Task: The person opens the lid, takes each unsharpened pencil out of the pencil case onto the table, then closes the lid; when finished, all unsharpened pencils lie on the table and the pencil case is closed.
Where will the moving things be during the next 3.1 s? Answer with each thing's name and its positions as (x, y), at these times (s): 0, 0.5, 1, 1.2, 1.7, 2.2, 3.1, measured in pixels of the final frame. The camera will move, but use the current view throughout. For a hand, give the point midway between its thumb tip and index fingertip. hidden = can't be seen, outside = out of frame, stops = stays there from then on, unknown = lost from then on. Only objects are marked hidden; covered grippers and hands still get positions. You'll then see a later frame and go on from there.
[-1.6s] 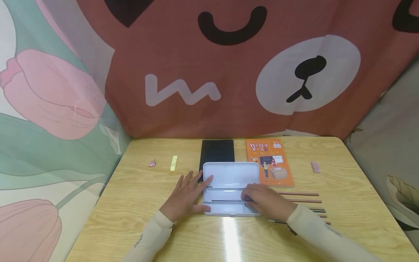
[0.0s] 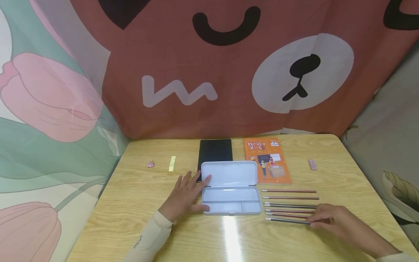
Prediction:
right hand: (311, 227) (318, 232) (313, 231) (312, 230) (293, 210) (255, 184) (250, 188)

